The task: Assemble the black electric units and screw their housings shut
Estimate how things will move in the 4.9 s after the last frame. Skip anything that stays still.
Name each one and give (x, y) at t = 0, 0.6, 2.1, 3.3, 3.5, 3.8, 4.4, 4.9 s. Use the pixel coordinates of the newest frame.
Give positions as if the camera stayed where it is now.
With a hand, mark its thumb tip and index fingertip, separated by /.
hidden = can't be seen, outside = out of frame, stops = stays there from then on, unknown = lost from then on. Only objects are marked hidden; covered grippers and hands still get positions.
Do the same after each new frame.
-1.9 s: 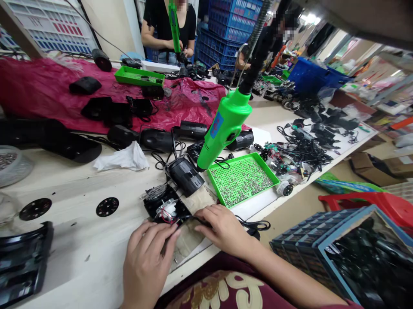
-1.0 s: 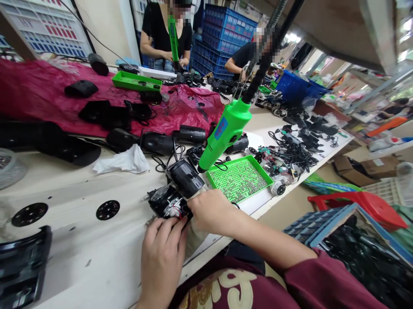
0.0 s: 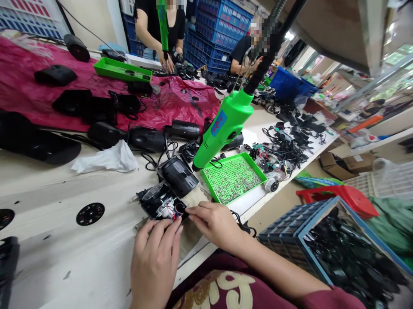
black housing half with motor and wiring: (161, 204) (161, 206) (162, 202) (163, 207) (163, 210) (164, 210) (164, 211) (150, 219)
left hand: (179, 229)/(182, 217) (175, 232)/(179, 222) (177, 229)/(180, 219) (172, 239)/(177, 229) (157, 244)/(162, 231) (148, 242)/(144, 227) (147, 238)/(136, 217) (120, 226)/(142, 205)
right hand: (191, 216)/(185, 213) (189, 207)/(185, 217) (181, 213)/(181, 214) (188, 211)/(187, 207) (187, 209)/(183, 204) (188, 209)/(183, 209) (189, 208)/(182, 206) (185, 193)/(187, 173)

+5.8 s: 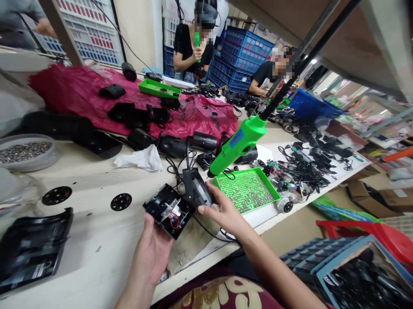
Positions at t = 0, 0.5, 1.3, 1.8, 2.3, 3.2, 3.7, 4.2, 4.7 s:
black housing half with motor and wiring: (169, 210) (161, 211) (171, 213) (169, 212) (160, 218) (168, 219) (166, 220) (165, 219) (162, 220)
black housing cover with bracket: (197, 189) (190, 206) (193, 195) (200, 198) (174, 209) (182, 208) (184, 210) (182, 210) (178, 210)
left hand: (147, 209)/(161, 198) (150, 209)/(161, 199) (149, 213)/(168, 201) (151, 215)/(164, 202) (153, 215)/(166, 201) (157, 210)/(169, 198) (155, 213)/(163, 201) (154, 212)/(165, 200) (183, 209)/(168, 202)
right hand: (198, 208)/(205, 183) (195, 238)/(204, 196) (193, 221)/(196, 189) (199, 226)/(208, 191) (179, 236)/(183, 198) (185, 232)/(189, 196) (191, 232)/(193, 199) (189, 230)/(191, 197) (188, 238)/(188, 202)

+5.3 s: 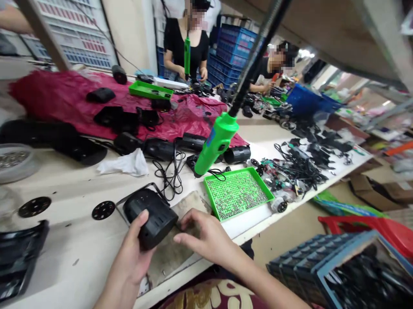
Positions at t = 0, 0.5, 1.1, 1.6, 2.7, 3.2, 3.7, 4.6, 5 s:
black housing half with motor and wiring: (153, 233) (163, 237) (164, 235) (169, 243) (168, 241) hidden hidden hidden hidden
black housing cover with bracket: (150, 217) (178, 240) (178, 238) (183, 247) (181, 251) (167, 244) (155, 238) (165, 229) (166, 233)
green electric screwdriver: (216, 144) (216, 144) (216, 144) (216, 144) (216, 144) (216, 144) (216, 163) (252, 181) (240, 180)
left hand: (148, 211)/(153, 206) (182, 243)/(167, 221) (187, 244)/(167, 217) (191, 257)/(179, 219) (191, 246)/(173, 216) unknown
right hand: (174, 236)/(179, 226) (198, 219)/(185, 196) (190, 196)/(173, 212) (169, 201)/(167, 222) (167, 205)/(164, 222) (230, 184)/(229, 157) (240, 162)/(197, 154) (237, 200)/(210, 174) (238, 190)/(210, 175)

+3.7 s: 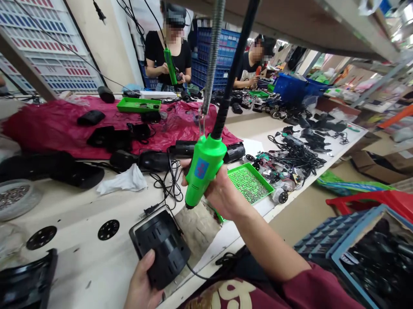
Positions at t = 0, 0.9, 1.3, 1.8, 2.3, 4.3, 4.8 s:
black housing cover with bracket: (162, 249) (171, 239) (172, 243) (173, 244) (175, 243) hidden (170, 232)
green electric screwdriver: (203, 170) (238, 182) (228, 182) (230, 192) (221, 221) (218, 240) (224, 234)
left hand: (156, 249)/(163, 229) (174, 233)/(168, 225) (174, 236)/(167, 227) (176, 238)/(170, 229) (178, 236)/(172, 225) unknown
right hand: (222, 166)/(185, 164) (224, 202)/(200, 181) (225, 193)/(201, 181) (226, 207)/(200, 189) (181, 276)/(159, 226) (213, 246)/(145, 264) (240, 251)/(162, 261)

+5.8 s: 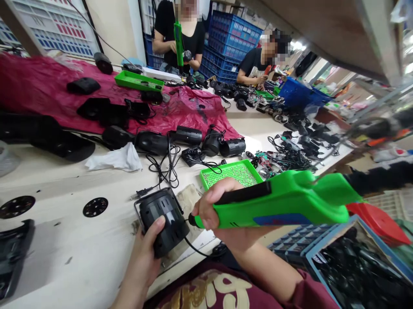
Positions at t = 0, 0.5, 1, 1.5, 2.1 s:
green electric screwdriver: (271, 203) (285, 189) (252, 193) (235, 158) (199, 133)
right hand: (306, 215)/(215, 202) (297, 193)/(217, 187) (276, 203)/(208, 202) (252, 168)/(223, 161) (199, 242)/(200, 246)

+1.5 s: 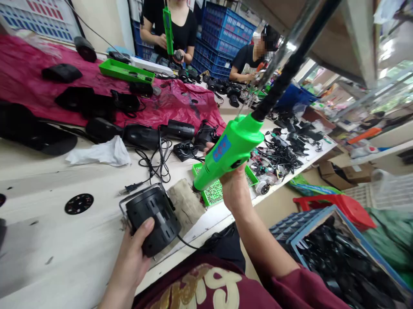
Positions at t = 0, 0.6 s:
green electric screwdriver: (227, 152) (191, 127)
right hand: (242, 159)/(214, 153) (191, 235)/(192, 238)

